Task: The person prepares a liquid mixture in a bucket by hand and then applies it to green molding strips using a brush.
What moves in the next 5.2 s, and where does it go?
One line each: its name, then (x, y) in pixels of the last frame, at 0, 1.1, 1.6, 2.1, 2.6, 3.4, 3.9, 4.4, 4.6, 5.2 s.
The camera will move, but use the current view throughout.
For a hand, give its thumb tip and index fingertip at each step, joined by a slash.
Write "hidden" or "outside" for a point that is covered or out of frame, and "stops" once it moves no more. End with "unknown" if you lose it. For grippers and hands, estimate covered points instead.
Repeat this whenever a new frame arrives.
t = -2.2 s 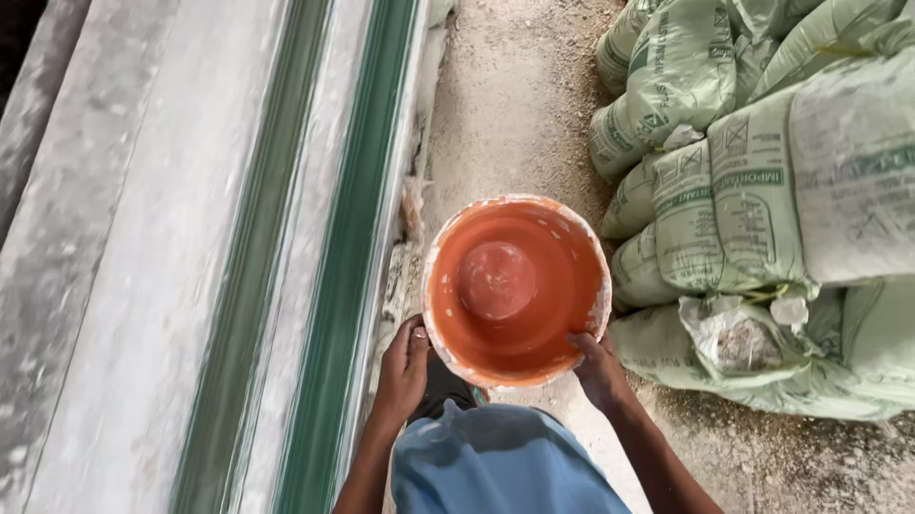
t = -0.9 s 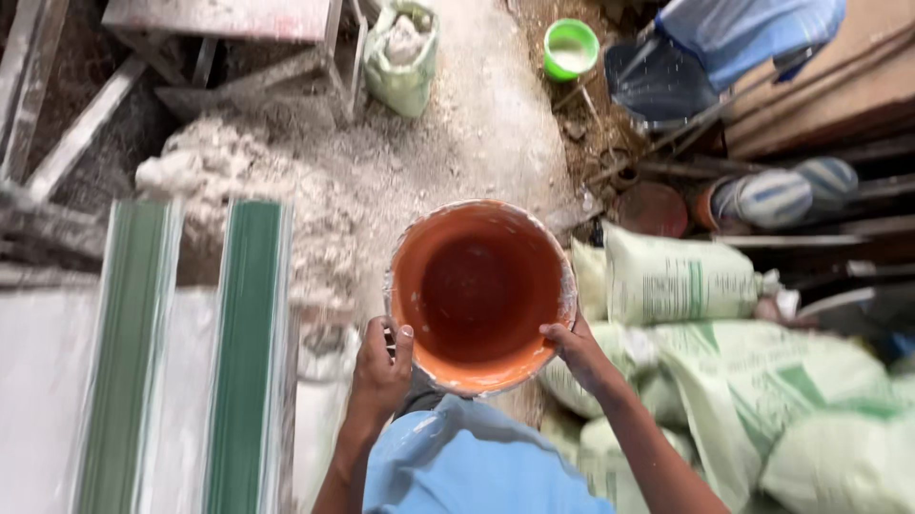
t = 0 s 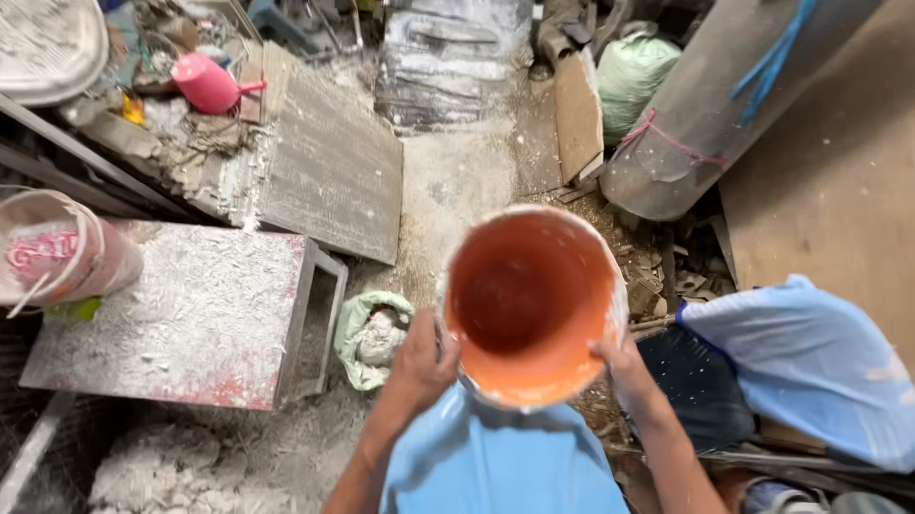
orange plastic bucket: (530, 307) outside outside outside outside (436, 173) (403, 76) stops
pink plastic water dipper: (207, 83) (207, 83) (207, 83) hidden hidden hidden hidden hidden (353, 89) (356, 103)
metal faucet handle: hidden outside outside outside outside outside (340, 6) (332, 17) (332, 20) (331, 28)
left hand: (456, 343)/(445, 342) outside outside outside outside (460, 164)/(464, 168) (329, 113)/(315, 113) unknown
right hand: (590, 353)/(590, 323) outside outside outside outside (384, 63)/(381, 79) (336, 23)/(330, 32) (344, 19)/(336, 32) (342, 25)/(333, 30) (328, 42)/(327, 35)

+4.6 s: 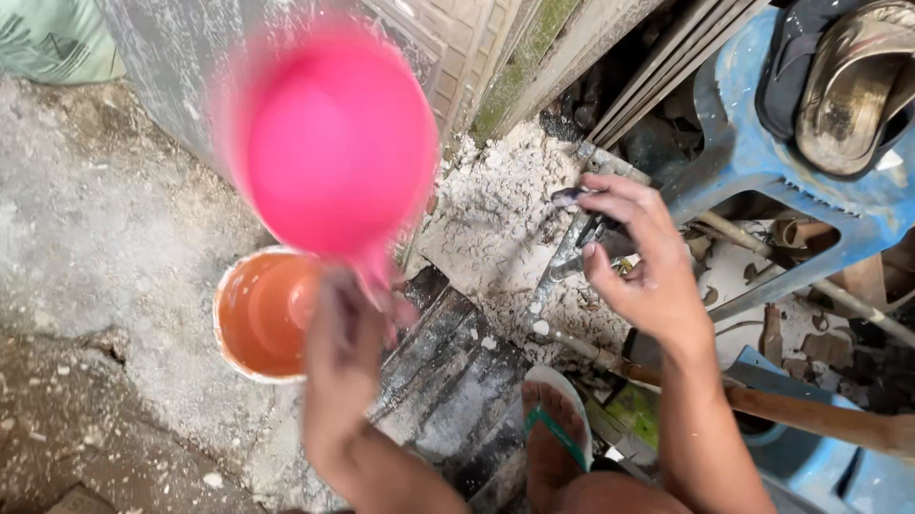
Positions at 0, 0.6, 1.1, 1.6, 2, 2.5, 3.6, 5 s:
pink plastic water dipper: (332, 143) (478, 223) (464, 246) (465, 247) (480, 216) (488, 207) (497, 215) (500, 216)
left hand: (379, 291)/(390, 277) (473, 274)/(475, 279) (460, 286)/(457, 288) (465, 289)/(465, 288) (478, 270)/(480, 274) (483, 273)/(490, 283) (491, 278)/(497, 291) (492, 276)/(498, 294)
right hand: (584, 251)/(579, 206) (566, 184)/(591, 195) (575, 191)/(597, 206) (582, 191)/(600, 206) (595, 193)/(601, 207) (614, 193)/(587, 180) (622, 207)/(590, 185) (623, 208)/(589, 197)

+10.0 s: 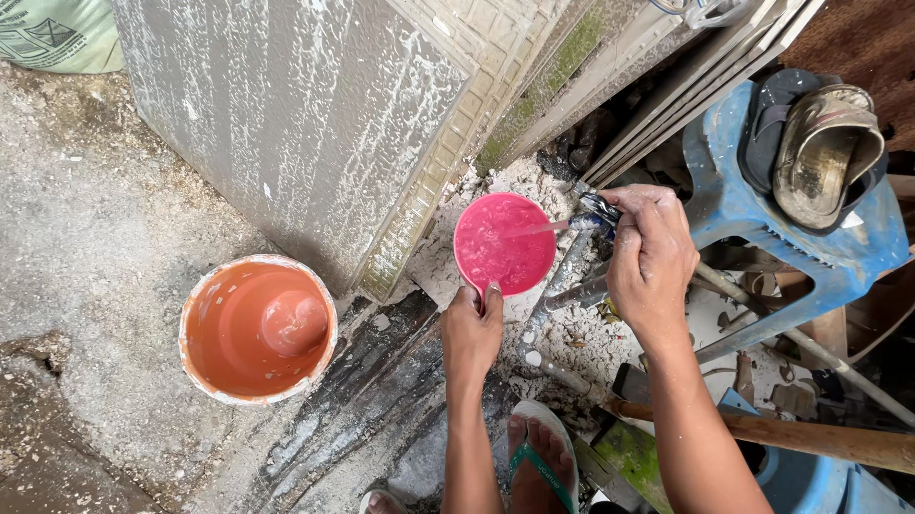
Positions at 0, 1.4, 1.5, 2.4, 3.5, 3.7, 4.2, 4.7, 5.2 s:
pink plastic water dipper: (505, 244) (512, 245) (514, 246) (512, 246) (486, 249) (461, 252) (319, 300) (255, 338) (255, 341)
metal faucet handle: (600, 210) (600, 210) (600, 211) (598, 213) (613, 225) (605, 216) stops
left hand: (502, 300)/(499, 324) (504, 304)/(500, 331) (504, 304)/(501, 331) (503, 303)/(499, 330) (480, 307)/(475, 335) (454, 312)/(445, 341) (332, 363)/(343, 382) (285, 386)/(297, 396) (286, 368)/(291, 377)
right hand: (643, 225)/(605, 211) (644, 226)/(603, 210) (643, 226)/(603, 209) (640, 228)/(600, 210) (647, 237)/(617, 259) (649, 241)/(619, 260) (458, 321)/(444, 352) (324, 352)/(316, 331) (337, 350)/(325, 339)

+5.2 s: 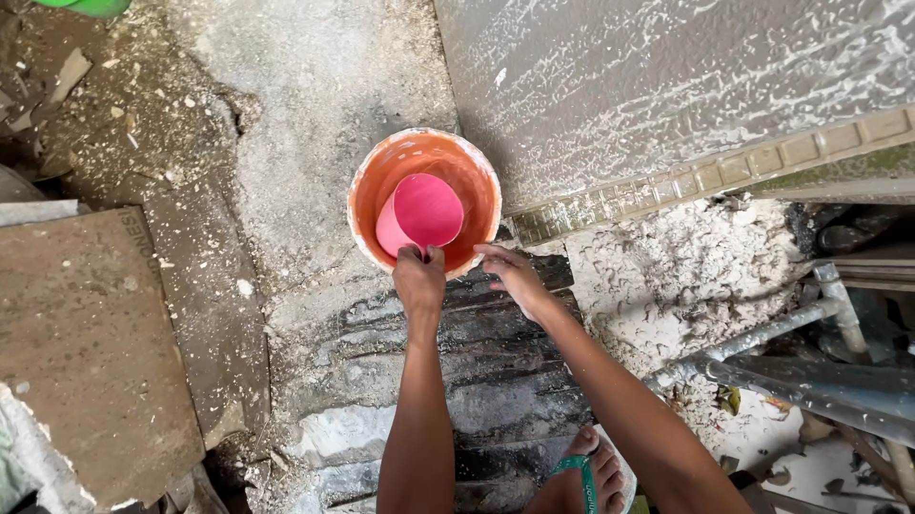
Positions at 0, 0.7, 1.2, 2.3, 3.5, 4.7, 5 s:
pink plastic water dipper: (422, 216) (407, 190) (687, 236) (816, 297) (771, 293) stops
left hand: (434, 256)/(430, 266) (416, 251)/(420, 245) (612, 305)/(598, 301) (757, 345)/(740, 351) (717, 331)/(700, 344) (716, 333)/(698, 351) (720, 336)/(700, 354)
right hand: (484, 270)/(475, 252) (527, 280)/(520, 257) (723, 425)/(692, 389) outside outside outside outside

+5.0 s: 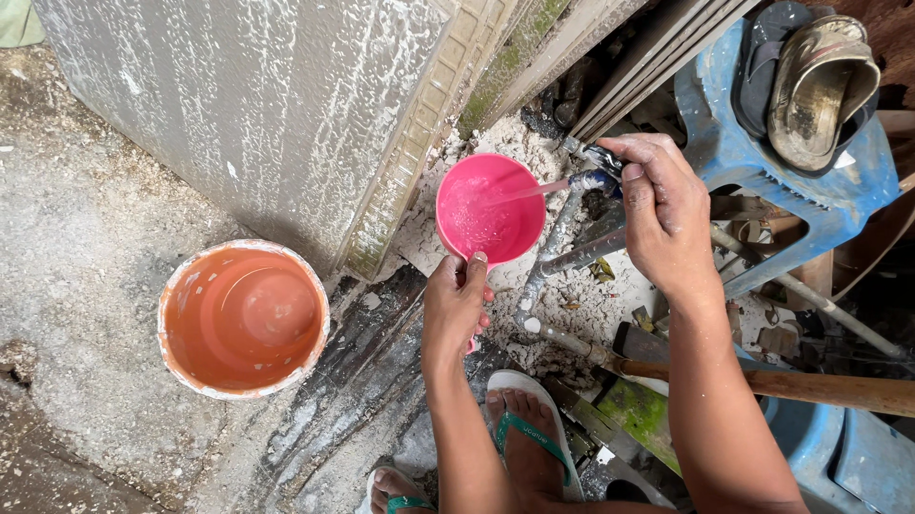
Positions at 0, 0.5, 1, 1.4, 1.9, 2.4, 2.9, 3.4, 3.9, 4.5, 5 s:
orange plastic bucket: (243, 320) (243, 320) (243, 320) (243, 320) (243, 320) (243, 320) (243, 320) (243, 320) (243, 320) (249, 317) (289, 312)
pink plastic water dipper: (490, 208) (491, 209) (495, 214) (492, 216) (493, 216) (489, 214) (495, 215) (477, 219) (258, 306) (134, 446) (165, 388)
metal faucet handle: (603, 160) (602, 161) (604, 163) (602, 163) (607, 177) (620, 189) (606, 175) (618, 173) (618, 173) hidden hidden
left hand: (480, 261)/(485, 283) (481, 266)/(485, 284) (483, 271)/(488, 287) (483, 271)/(488, 289) (483, 272)/(488, 291) (478, 272)/(485, 289) (485, 274)/(491, 290) (470, 284)/(472, 286) (306, 376)/(313, 382) (226, 470)/(230, 483) (252, 433)/(250, 441)
right hand: (639, 168)/(604, 148) (637, 166)/(602, 149) (638, 169)/(605, 152) (638, 170)/(605, 154) (644, 180)/(604, 190) (644, 192)/(620, 224) (602, 186)/(600, 169) (633, 197)/(623, 224) (372, 309)/(367, 296) (308, 342)/(313, 313) (361, 339)/(361, 313)

